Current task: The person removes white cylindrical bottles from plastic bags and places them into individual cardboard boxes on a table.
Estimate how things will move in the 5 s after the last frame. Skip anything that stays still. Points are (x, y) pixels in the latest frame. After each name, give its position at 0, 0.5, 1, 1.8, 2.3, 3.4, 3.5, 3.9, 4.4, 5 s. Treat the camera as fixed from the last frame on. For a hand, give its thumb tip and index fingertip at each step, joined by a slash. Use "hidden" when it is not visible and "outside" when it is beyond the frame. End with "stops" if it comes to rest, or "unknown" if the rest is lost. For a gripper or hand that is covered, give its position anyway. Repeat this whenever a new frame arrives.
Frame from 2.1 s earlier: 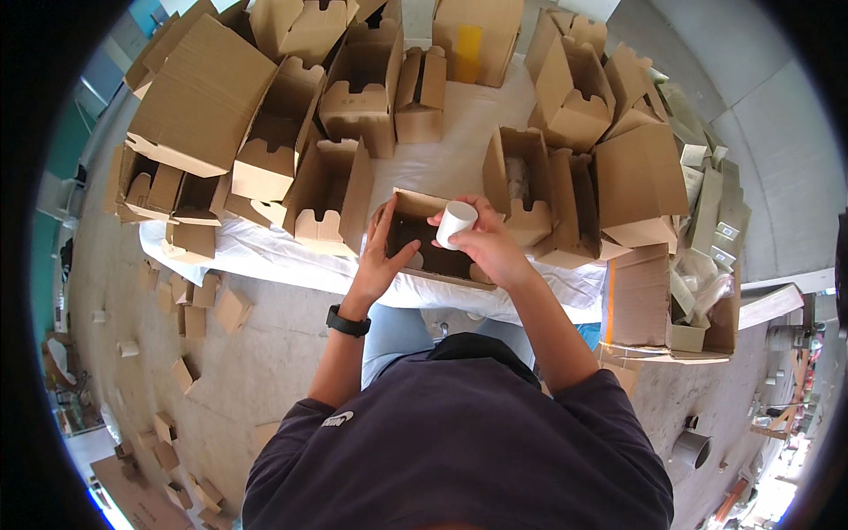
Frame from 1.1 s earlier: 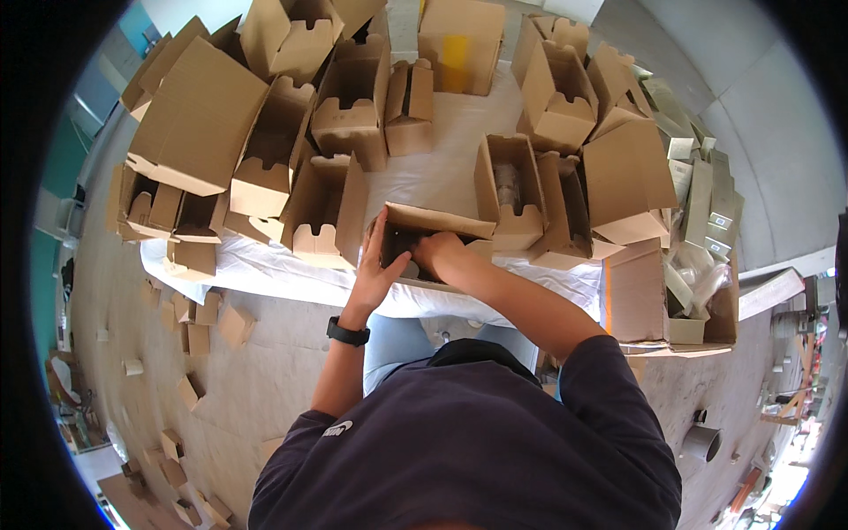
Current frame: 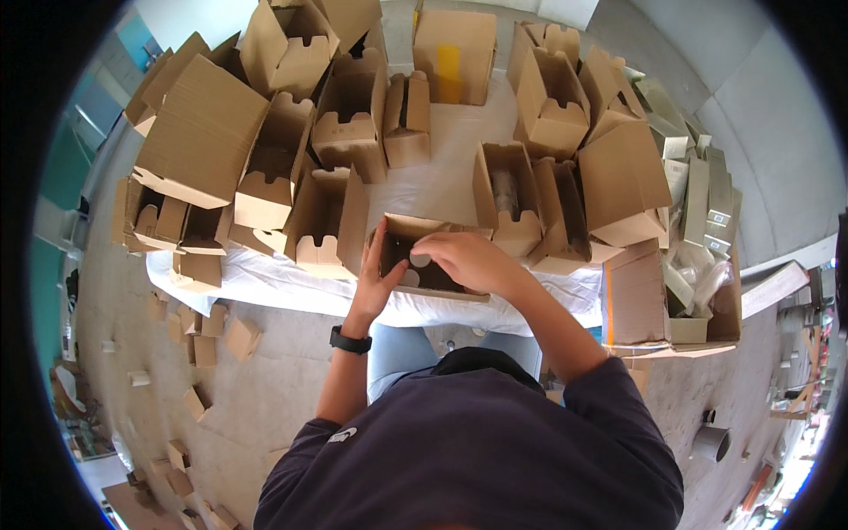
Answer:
small cardboard box: (435, 258) (435, 264) (435, 264) (437, 264) (431, 267) (459, 68) (465, 84) (490, 113) (498, 116) (498, 116)
small closed cardboard box: (408, 119) (408, 119) (408, 119) (408, 119) (408, 119) (408, 119) (408, 119) (408, 119) (408, 115) (435, 118)
left hand: (403, 263)/(383, 218) (402, 263)/(374, 221) (406, 299)/(371, 254) (402, 276)/(380, 248) (380, 275)/(373, 253) (414, 276)/(412, 264) (414, 278)/(412, 266) (413, 280)/(411, 267) (413, 288)/(411, 272) (410, 281)/(410, 271)
right hand: (432, 255)/(417, 250) (480, 274)/(490, 243) (482, 274)/(491, 243) (489, 278)/(488, 256) (458, 306)/(432, 254) (459, 91)/(496, 52) (462, 101)/(494, 63) (475, 139)/(495, 118) (385, 121)/(399, 94) (407, 133)/(431, 109)

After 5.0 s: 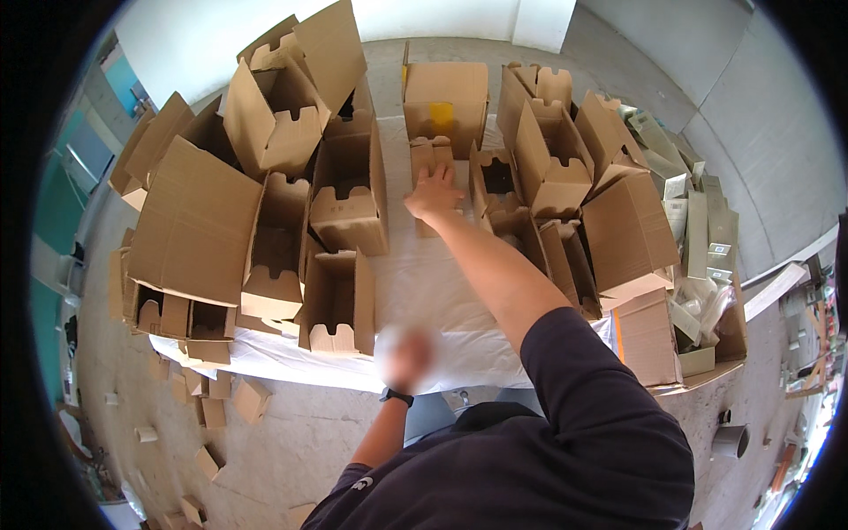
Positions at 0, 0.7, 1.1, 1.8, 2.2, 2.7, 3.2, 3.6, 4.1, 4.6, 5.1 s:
small closed cardboard box: (433, 183) (456, 179) (455, 189) stops
small open cardboard box: (337, 302) (337, 302) (337, 302) (358, 293) (384, 278) (400, 283) (412, 323) (431, 329) (441, 334) (440, 338) (441, 330)
left hand: (422, 348)/(422, 338) (428, 346)/(427, 335) (424, 348)/(417, 333) (377, 359)/(337, 342) (381, 338)/(342, 319) (381, 321)/(343, 291) (358, 365)/(355, 342) (385, 369)/(379, 355) (404, 352)/(386, 350) (400, 353)/(385, 345) (381, 352)/(369, 330)
right hand: (405, 198)/(427, 170) (426, 209)/(441, 173) (350, 375)/(331, 342) (391, 359)/(384, 325) (425, 345)/(425, 313) (430, 336)/(449, 292) (485, 340)/(474, 318) (488, 341)/(487, 326) (468, 351)/(479, 331) (463, 352)/(484, 337) (502, 325)/(493, 327)

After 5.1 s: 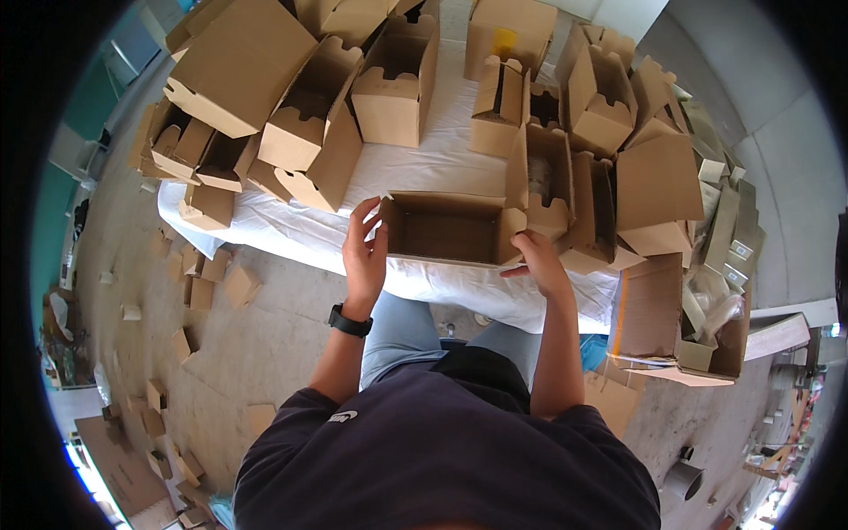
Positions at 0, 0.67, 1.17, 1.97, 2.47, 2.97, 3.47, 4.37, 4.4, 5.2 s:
small open cardboard box: (449, 229) (443, 229) (433, 228) (433, 228) (429, 230) (436, 229) (434, 228) (436, 229) (436, 229) (448, 230)
clear plastic bag with bottle: hidden hidden hidden hidden hidden hidden (691, 244) (735, 245) (734, 244) (761, 256)
left hand: (383, 227)/(378, 200) (383, 243)/(396, 196) (376, 233)/(391, 197) (375, 233)/(389, 201) (372, 233)/(386, 201) (375, 235)/(392, 201) (375, 234)/(390, 201) (375, 235)/(391, 201) (376, 234)/(392, 201) (387, 241)/(407, 207)
right hand: (512, 237)/(501, 241) (497, 244)/(499, 251) (565, 270)/(560, 267) (678, 246)/(679, 247) (679, 228)/(675, 241) (685, 235)/(676, 239) (680, 253)/(681, 250) (737, 235)/(734, 244) (732, 236)/(732, 248) (758, 255)/(756, 256)

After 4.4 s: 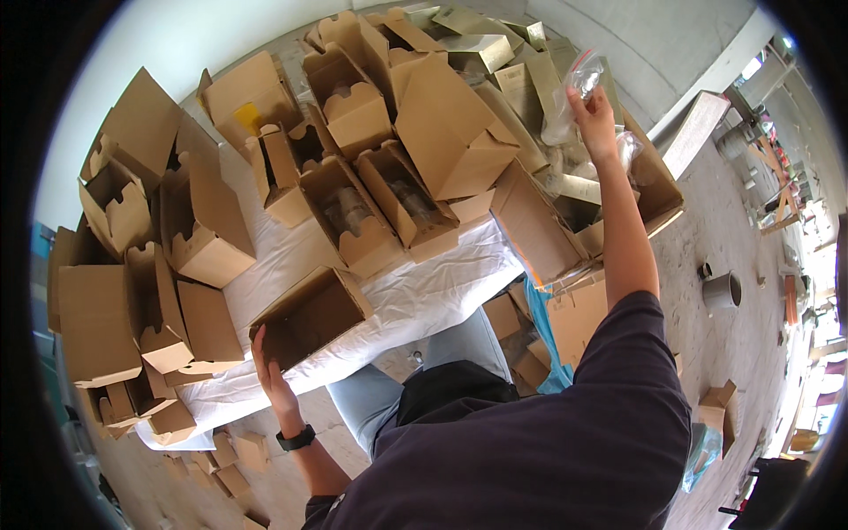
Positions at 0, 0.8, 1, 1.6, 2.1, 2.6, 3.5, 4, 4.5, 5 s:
small open cardboard box: (310, 318) (312, 316) (311, 318) (290, 310) (274, 288) (270, 288) (280, 268) (284, 269) (277, 291) (276, 293)
clear plastic bag with bottle: (572, 95) (607, 82) (584, 101) (271, 318) (258, 300) hidden hidden hidden hidden hidden
left hand: (273, 362)/(262, 328) (282, 361)/(272, 326) (282, 361)/(271, 327) (262, 350)/(238, 324) (239, 321)/(216, 297) (244, 317)/(223, 294) (249, 298)/(224, 276) (256, 298)/(226, 278) (243, 316)/(218, 293) (242, 316)/(220, 293)
right hand: (563, 91)/(574, 99) (602, 85)/(603, 86) (579, 103)/(564, 87) (288, 330)/(278, 310) (266, 290)/(257, 280) (299, 227)/(291, 227) (303, 225)/(282, 196) (312, 227)/(301, 205) (303, 250)/(286, 241) (311, 295)/(288, 253)

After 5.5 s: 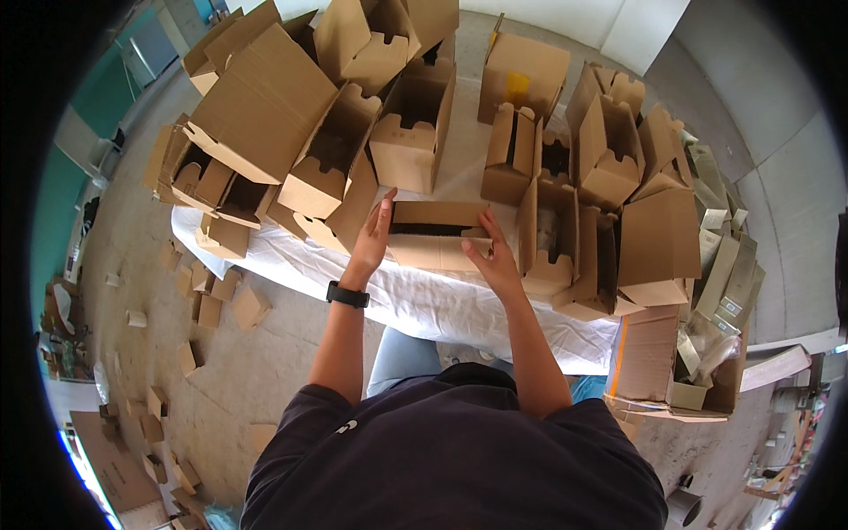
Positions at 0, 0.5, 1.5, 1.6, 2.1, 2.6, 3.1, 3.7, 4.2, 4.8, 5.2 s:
small open cardboard box: (439, 236) (442, 235) (434, 230) (432, 229) (438, 215) (437, 223) (455, 208) (451, 197) (454, 165) (471, 146) (464, 146)
left hand: (389, 204)/(391, 190) (390, 234)/(390, 207) (409, 249)/(384, 219) (411, 252)/(391, 222) (405, 263)/(393, 234) (405, 264)/(395, 238) (408, 264)/(396, 235) (430, 263)/(418, 234) (437, 223)/(415, 195) (429, 258)/(429, 236) (431, 255)/(430, 234)
right hand: (461, 246)/(481, 216) (460, 256)/(481, 217) (461, 226)/(490, 187) (454, 237)/(463, 187) (465, 231)/(441, 172) (466, 241)/(464, 198) (463, 244)/(497, 205) (474, 230)/(478, 202) (473, 199)/(480, 170) (479, 162)/(486, 145) (372, 47)/(394, 11)

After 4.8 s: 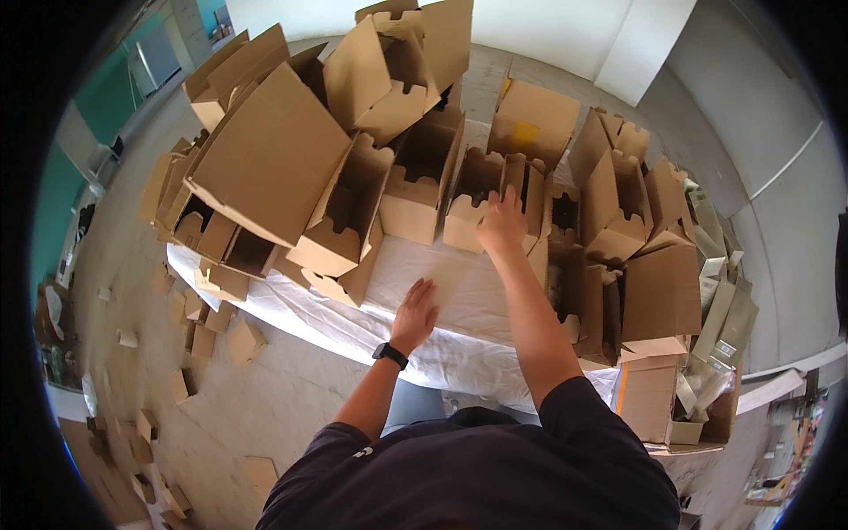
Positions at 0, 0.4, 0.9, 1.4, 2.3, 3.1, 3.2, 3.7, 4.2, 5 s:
open cardboard box with tabs: (382, 77) (382, 77) (391, 41) (502, 267) (460, 332) (476, 324) (475, 322) (467, 317) (457, 309) (439, 304)
left hand: (435, 309)/(434, 288) (436, 307)/(436, 285) (439, 305)/(440, 286) (430, 316)/(419, 292) (430, 340)/(432, 316) (420, 326)/(432, 299) (419, 323)/(434, 297) (418, 315)/(436, 286) (408, 306)/(425, 277) (397, 297)/(413, 272)
right hand: (487, 215)/(494, 197) (389, 97)/(414, 57) (407, 57)/(415, 55) (527, 318)/(537, 305) (475, 364)/(477, 360) (502, 356)/(512, 348) (505, 357)/(515, 352) (506, 355)/(513, 351) (584, 376)/(590, 367) (701, 327)/(701, 323)

